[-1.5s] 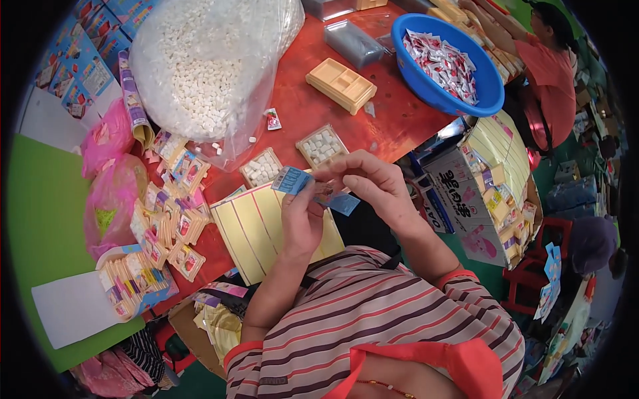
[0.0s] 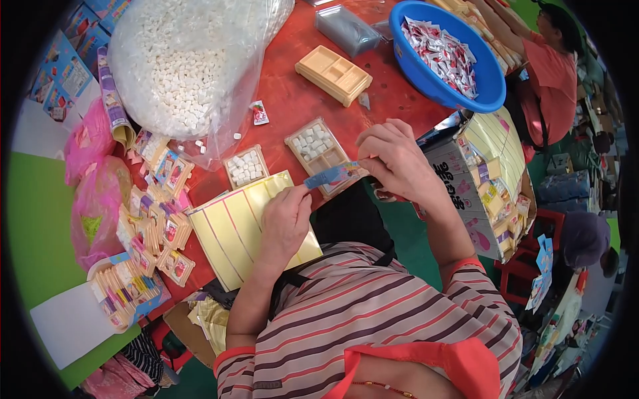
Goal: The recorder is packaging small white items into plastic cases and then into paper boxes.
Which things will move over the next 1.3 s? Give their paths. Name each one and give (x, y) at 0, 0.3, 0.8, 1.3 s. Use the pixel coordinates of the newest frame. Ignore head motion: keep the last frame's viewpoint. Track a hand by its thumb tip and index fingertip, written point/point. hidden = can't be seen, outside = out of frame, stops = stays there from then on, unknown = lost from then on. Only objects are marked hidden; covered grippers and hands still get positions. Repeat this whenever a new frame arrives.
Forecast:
blue sticker label strip: (334, 176) (321, 171) (317, 170) (313, 173)
left hand: (307, 197)/(307, 186) (304, 198)/(300, 197) (303, 197)/(296, 189) (300, 197)/(289, 186)
right hand: (364, 164)/(368, 159) (345, 155)/(346, 151) (332, 152)/(334, 150) (328, 150)/(332, 150)

